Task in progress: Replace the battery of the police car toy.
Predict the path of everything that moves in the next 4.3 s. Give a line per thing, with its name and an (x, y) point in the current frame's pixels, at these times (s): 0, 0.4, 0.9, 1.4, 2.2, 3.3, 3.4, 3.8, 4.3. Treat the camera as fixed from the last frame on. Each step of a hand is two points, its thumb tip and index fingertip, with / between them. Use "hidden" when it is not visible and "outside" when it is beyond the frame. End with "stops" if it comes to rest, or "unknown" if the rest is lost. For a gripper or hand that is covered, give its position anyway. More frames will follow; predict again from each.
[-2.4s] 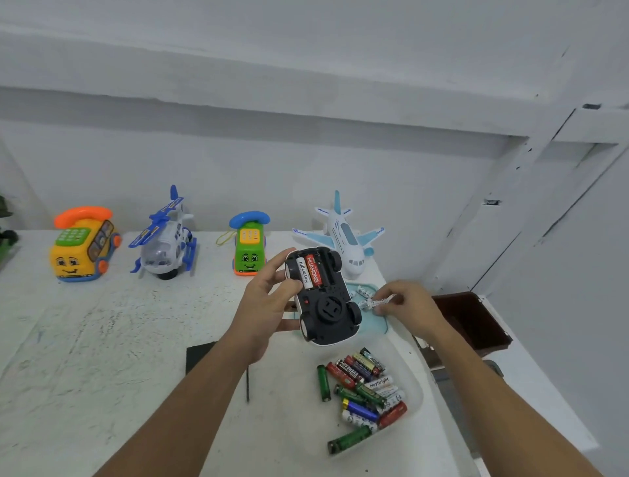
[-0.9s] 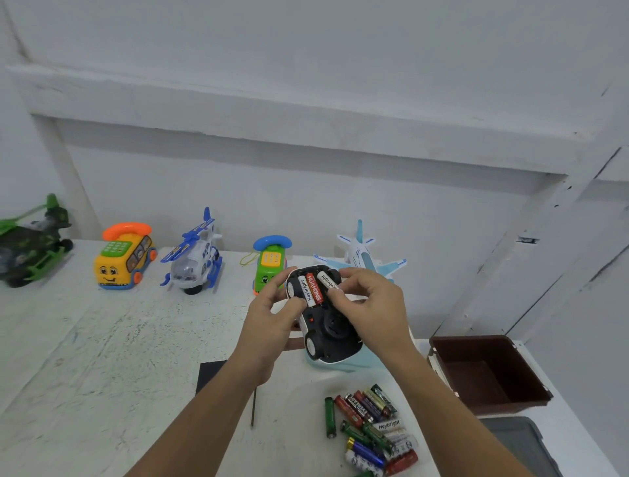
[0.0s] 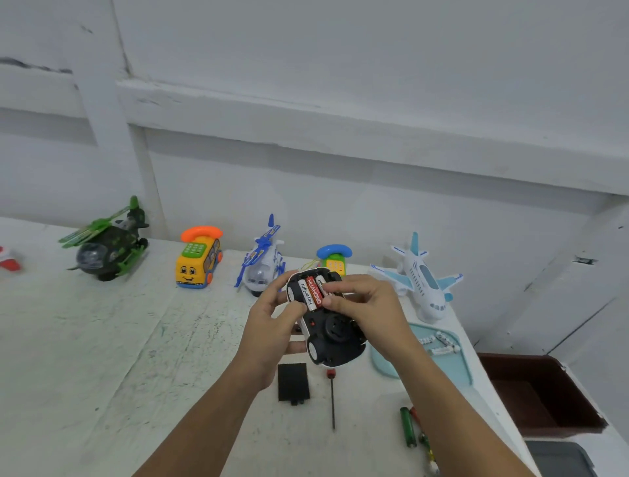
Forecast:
white police car toy: (327, 317) (287, 321) (237, 356) (231, 369) (223, 369) (227, 365) (226, 364) stops
red-handled screwdriver: (331, 384) (331, 384) (331, 384) (331, 384) (331, 384) (331, 384) (331, 384) (324, 371) (259, 297)
black car battery cover: (293, 383) (293, 383) (293, 383) (286, 380) (231, 342) (228, 336) (221, 335) stops
white AA battery: (323, 286) (285, 288) (239, 328) (236, 341) hidden hidden hidden hidden hidden
left hand: (304, 304)/(303, 270) (263, 308)/(265, 271) (214, 346)/(220, 313) (209, 358)/(215, 321) (211, 361)/(216, 320) (219, 350)/(214, 317) (217, 347)/(212, 317) stops
right hand: (319, 298)/(321, 282) (284, 301)/(282, 285) (284, 345)/(275, 339) (278, 388)/(281, 379) (219, 351)/(231, 329) (254, 349)/(231, 334) (253, 346)/(230, 329) (318, 360)/(328, 340) (276, 291)/(293, 263)

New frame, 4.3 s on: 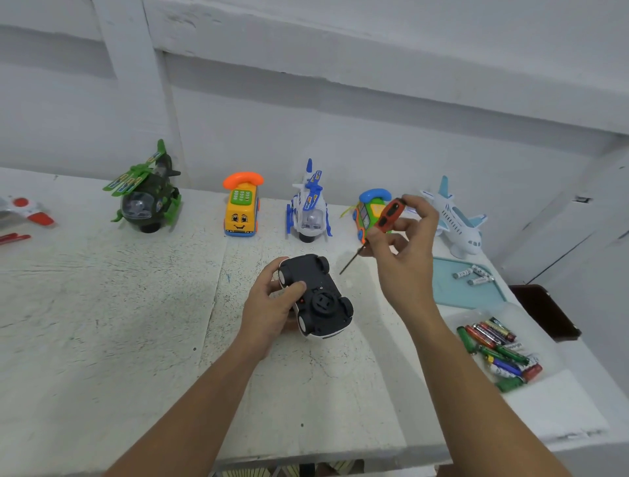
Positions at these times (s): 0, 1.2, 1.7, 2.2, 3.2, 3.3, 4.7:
red-handled screwdriver: (376, 231) (346, 248) (344, 248) (345, 249) (345, 246) (346, 250) (366, 285)
right hand: (375, 228)/(401, 198) (349, 250)/(361, 220) (345, 238)/(339, 207) (347, 235)/(335, 209) (328, 249)/(339, 223) (336, 246)/(340, 221) (366, 293)/(376, 280)

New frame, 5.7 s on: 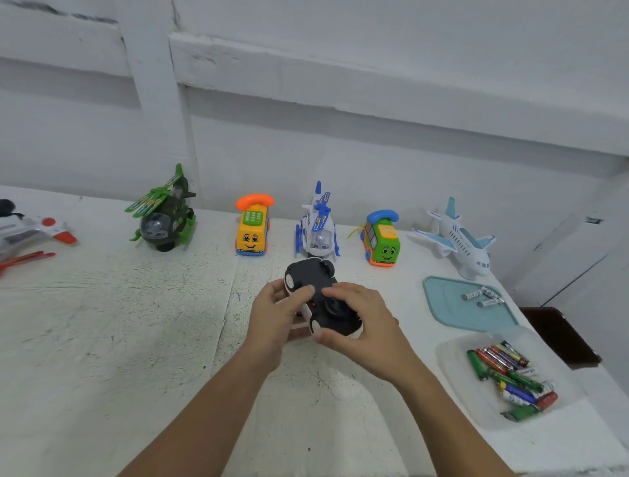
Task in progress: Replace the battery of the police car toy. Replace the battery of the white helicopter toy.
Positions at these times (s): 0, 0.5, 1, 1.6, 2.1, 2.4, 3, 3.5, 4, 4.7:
white police car toy: (320, 298) (309, 267) (259, 252) (92, 198) (92, 184) (101, 198) (95, 202) stops
white and red helicopter toy: (24, 236) (24, 236) (24, 236) (24, 236) (24, 236) (24, 236) (24, 236) outside outside (157, 298)
left hand: (312, 288)/(303, 280) (302, 281)/(285, 253) (250, 263)/(234, 233) (53, 189)/(55, 157) (58, 183)/(76, 155) (70, 197)/(82, 173) (59, 197)/(72, 178) outside outside (116, 284)/(125, 265)
right hand: (311, 333)/(318, 290) (328, 291)/(325, 262) (287, 262)/(270, 220) (84, 198)/(102, 173) (79, 183)/(79, 167) (91, 197)/(95, 184) (81, 197)/(96, 182) (27, 215)/(49, 198) outside/(8, 202) (167, 300)/(194, 248)

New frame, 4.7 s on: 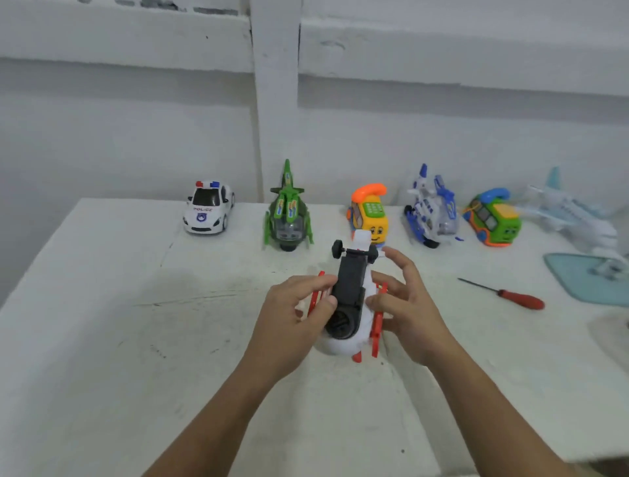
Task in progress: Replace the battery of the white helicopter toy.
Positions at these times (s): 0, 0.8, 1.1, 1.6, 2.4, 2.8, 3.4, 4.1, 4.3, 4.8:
white and red helicopter toy: (348, 303) (553, 338) (548, 336) (556, 338) (550, 338) stops
red-handled screwdriver: (507, 294) (507, 294) (507, 294) (519, 276) (598, 254) (605, 255) (583, 252) (579, 255) (580, 263) (585, 255)
left hand: (329, 295)/(341, 276) (568, 326)/(537, 286) (544, 323)/(525, 284) (548, 327)/(541, 294) (554, 335)/(528, 306) (548, 335)/(527, 310) (552, 332)/(535, 306) (548, 332)/(536, 306) (547, 332)/(535, 307) (548, 333)/(531, 307)
right hand: (370, 306)/(375, 251) (565, 329)/(531, 279) (561, 297)/(531, 276) (561, 280)/(563, 279) outside outside outside outside outside (617, 275)/outside

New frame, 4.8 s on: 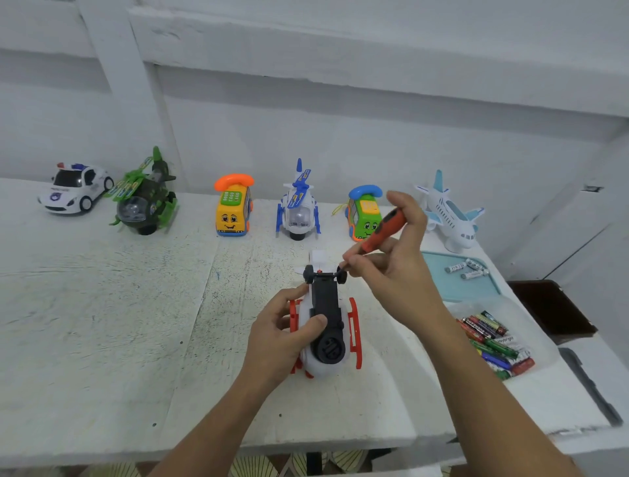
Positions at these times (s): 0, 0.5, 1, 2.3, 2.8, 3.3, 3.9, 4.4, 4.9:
white and red helicopter toy: (324, 319) (324, 319) (327, 319) (348, 315) (427, 297) (475, 284) (498, 293) (491, 293) (494, 286)
red-handled screwdriver: (374, 240) (381, 246) (372, 238) (433, 247) (515, 246) (582, 238) (627, 288) (621, 298) (626, 306)
red-orange AA battery: hidden hidden hidden (342, 296) (424, 278) (474, 270) (519, 291) hidden hidden
blue AA battery: hidden hidden hidden (352, 295) (435, 279) (485, 271) (514, 275) (500, 279) (499, 271)
left hand: (322, 314)/(310, 288) (324, 313)/(310, 288) (323, 316)/(311, 283) (333, 320)/(337, 287) (410, 305)/(419, 268) (452, 292)/(471, 257) (481, 304)/(499, 268) (473, 301)/(481, 267) (474, 295)/(484, 261)
right hand: (358, 254)/(382, 198) (361, 257)/(390, 216) (355, 250)/(371, 202) (406, 258)/(451, 198) (480, 251)/(555, 204) (539, 239)/(621, 198) (593, 288)/outside (590, 293)/outside (592, 299)/outside

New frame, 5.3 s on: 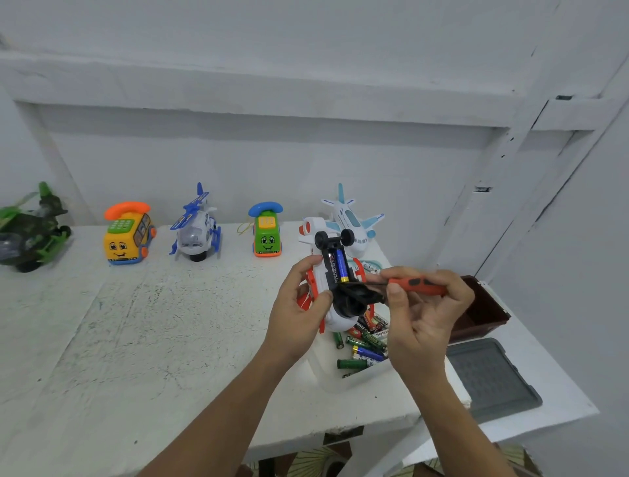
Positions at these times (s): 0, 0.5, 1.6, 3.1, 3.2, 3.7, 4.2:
red-handled screwdriver: (403, 285) (436, 285) (380, 228) (377, 228) (374, 231) (379, 238) (389, 244)
blue AA battery: (341, 266) (355, 269) hidden hidden hidden hidden hidden
black AA battery: (332, 268) (335, 276) (333, 272) (342, 284) (342, 284) (352, 284) hidden
right hand: (396, 281)/(427, 265) (434, 284)/(475, 268) (369, 227)/(388, 200) (361, 229)/(379, 191) (355, 234)/(371, 196) (367, 242)/(378, 205) (378, 247)/(388, 211)

